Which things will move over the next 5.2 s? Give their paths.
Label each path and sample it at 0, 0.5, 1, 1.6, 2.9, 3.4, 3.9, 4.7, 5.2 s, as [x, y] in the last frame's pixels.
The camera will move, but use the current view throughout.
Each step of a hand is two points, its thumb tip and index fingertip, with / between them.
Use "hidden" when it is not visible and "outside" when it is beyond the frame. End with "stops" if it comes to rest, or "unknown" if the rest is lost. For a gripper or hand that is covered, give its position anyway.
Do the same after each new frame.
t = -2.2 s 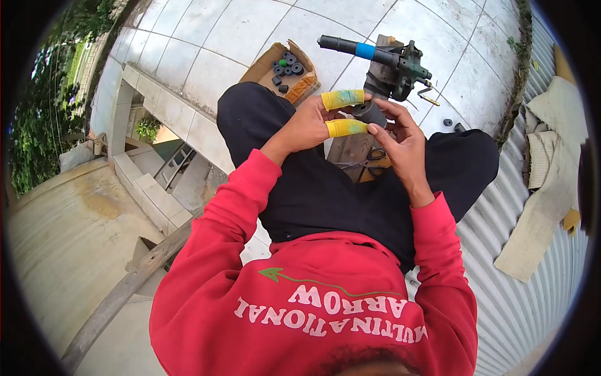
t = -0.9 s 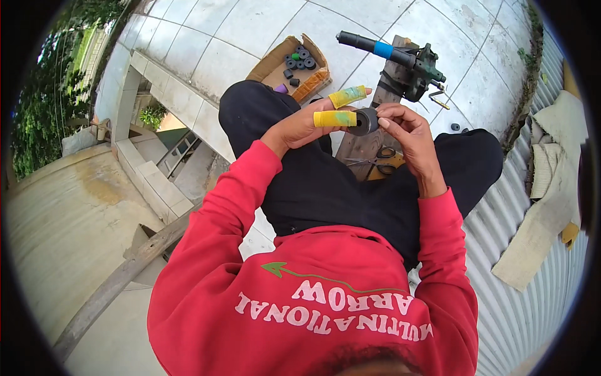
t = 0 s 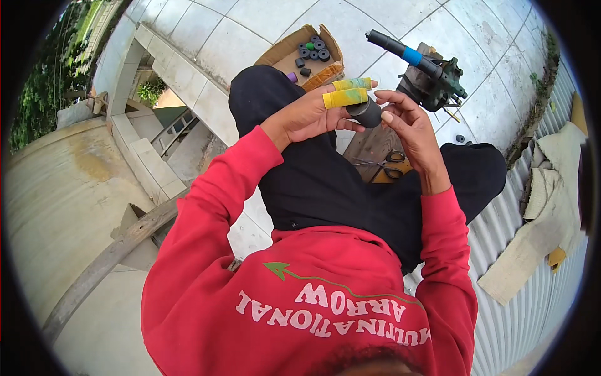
black thread spool: [366, 112] [363, 109] [363, 101] [365, 104] [356, 91] [352, 99] [352, 94] hidden hidden
left hand: [350, 88]/[373, 86] [351, 87]/[370, 85] [351, 81]/[371, 83] [354, 84]/[372, 86] [352, 86]/[350, 82] [353, 90]/[343, 91] [352, 87]/[355, 92] [364, 92]/[354, 87] [355, 91]/[354, 86]
right hand: [385, 111]/[380, 99] [376, 117]/[376, 103] [382, 110]/[381, 105] [379, 109]/[378, 100] [359, 114]/[359, 112] [348, 119]/[348, 121] [349, 119]/[348, 118] [352, 120]/[351, 115] [356, 113]/[355, 106]

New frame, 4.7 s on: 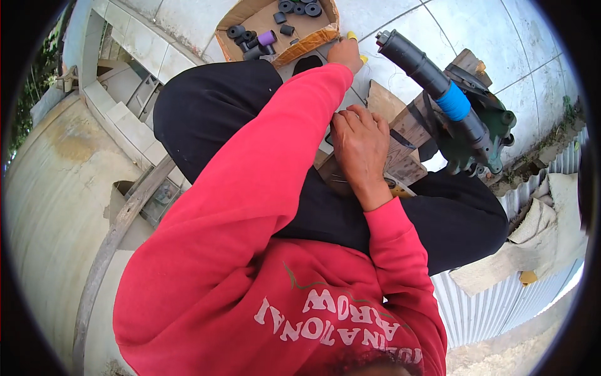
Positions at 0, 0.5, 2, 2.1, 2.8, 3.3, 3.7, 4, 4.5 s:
left hand: [368, 59]/[356, 49] [357, 56]/[357, 49] [363, 58]/[369, 56] [362, 58]/[369, 55] [359, 31]/[356, 9] [335, 69]/[341, 48] [412, 154]/[436, 117] [401, 92]/[415, 71] [403, 102]/[416, 62]
right hand: [343, 126]/[342, 119] [350, 117]/[349, 110] [348, 113]/[349, 109] [348, 112]/[348, 109] [346, 114]/[346, 109] [383, 124]/[384, 115] [445, 135]/[447, 116] [442, 126]/[452, 125] [403, 110]/[418, 96]

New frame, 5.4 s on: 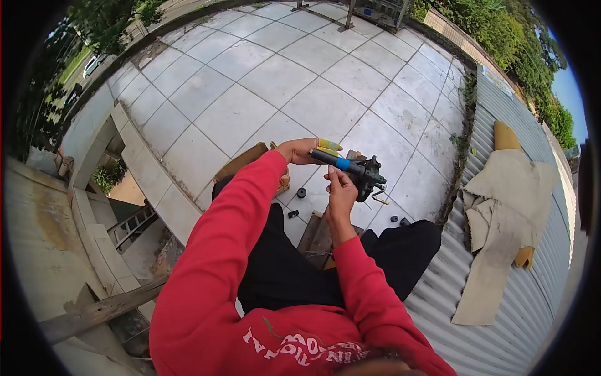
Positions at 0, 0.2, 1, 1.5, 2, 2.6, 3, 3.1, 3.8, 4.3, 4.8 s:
left hand: [333, 153]/[342, 150] [328, 161]/[335, 156] [322, 177]/[312, 161] [327, 172]/[320, 155] [329, 167]/[325, 154] [325, 173]/[332, 164] [323, 172]/[324, 165] [322, 172]/[323, 165] [327, 166]/[319, 149] [330, 158]/[330, 140] [333, 152]/[333, 136]

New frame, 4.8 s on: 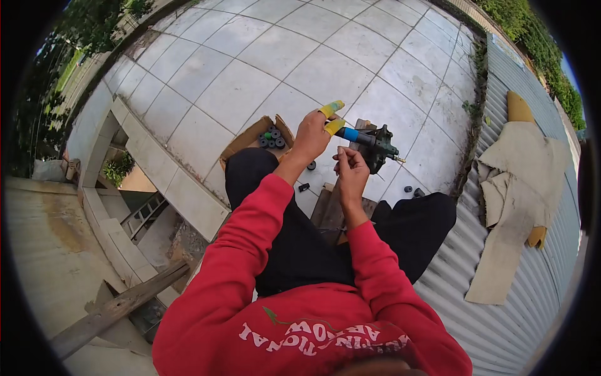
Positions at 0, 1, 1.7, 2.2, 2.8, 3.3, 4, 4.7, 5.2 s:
metal crank handle of thread winder: [400, 160] [400, 160] [400, 160] [394, 155] [395, 155] [394, 154] [394, 152] stops
left hand: [339, 122]/[339, 105] [342, 125]/[342, 106] [342, 125]/[338, 108] [339, 124]/[324, 103] [337, 119]/[335, 122] [324, 135]/[326, 139] [325, 154]/[331, 144] [330, 151]/[335, 146] [330, 154]/[333, 147]
right hand: [340, 150]/[338, 150] [345, 145]/[341, 140] [337, 154]/[336, 151] [397, 155]/[397, 144] [396, 161]/[393, 156] [397, 155]/[397, 152] [397, 152]/[396, 150] [399, 149]/[396, 149] [401, 145]/[398, 143]

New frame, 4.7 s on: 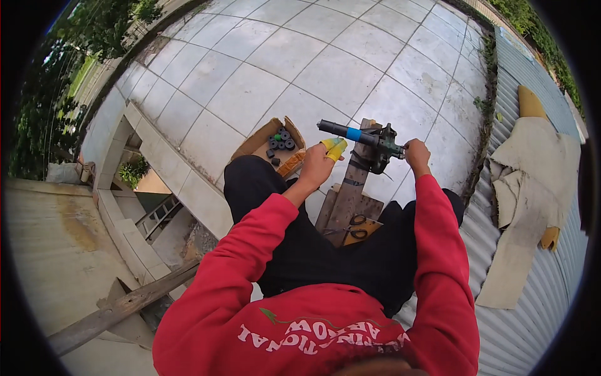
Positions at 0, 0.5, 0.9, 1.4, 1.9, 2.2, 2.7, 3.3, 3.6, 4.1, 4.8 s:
black thread spool: hidden hidden hidden hidden hidden hidden hidden [309, 141] [309, 120] [336, 93] [332, 56]
metal crank handle of thread winder: [405, 149] [403, 147] [407, 141] [409, 136] [414, 133] [417, 136] [419, 146] [412, 170] [405, 181] [399, 183] [397, 177]
left hand: [336, 152]/[341, 146] [335, 154]/[339, 148] [338, 152]/[337, 147] [332, 153]/[333, 147] [332, 155]/[328, 153] [332, 155]/[332, 148] [334, 152]/[336, 144] stops
right hand: [408, 148]/[406, 148] [410, 144]/[408, 142] [415, 131]/[414, 129] [421, 122]/[421, 118] [430, 121]/[431, 115] [435, 125]/[436, 119] [441, 145]/[442, 137] [432, 186]/[433, 178] [418, 209]/[419, 206] [400, 210]/[403, 211] [395, 199]/[395, 199]

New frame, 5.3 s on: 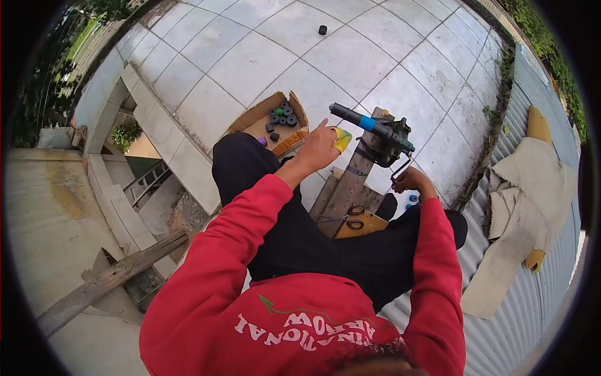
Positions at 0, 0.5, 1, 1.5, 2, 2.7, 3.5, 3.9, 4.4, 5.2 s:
black thread spool: [323, 30] [294, 28] [273, 29] [263, 29] [256, 39] [235, 57] [204, 84] [199, 95] [196, 104] [204, 118]
metal crank handle of thread winder: [400, 169] [399, 170] [399, 169] [402, 158] [411, 144] [426, 132] [418, 172] [403, 180] [401, 163] [425, 135]
right hand: [393, 186]/[394, 187] [393, 193]/[394, 191] [394, 192]/[395, 190] [398, 170]/[400, 169] [411, 144]/[411, 141] [440, 123]/[443, 119] [431, 192]/[432, 190] [404, 210]/[406, 211] [397, 175]/[400, 172] [441, 124]/[443, 122]

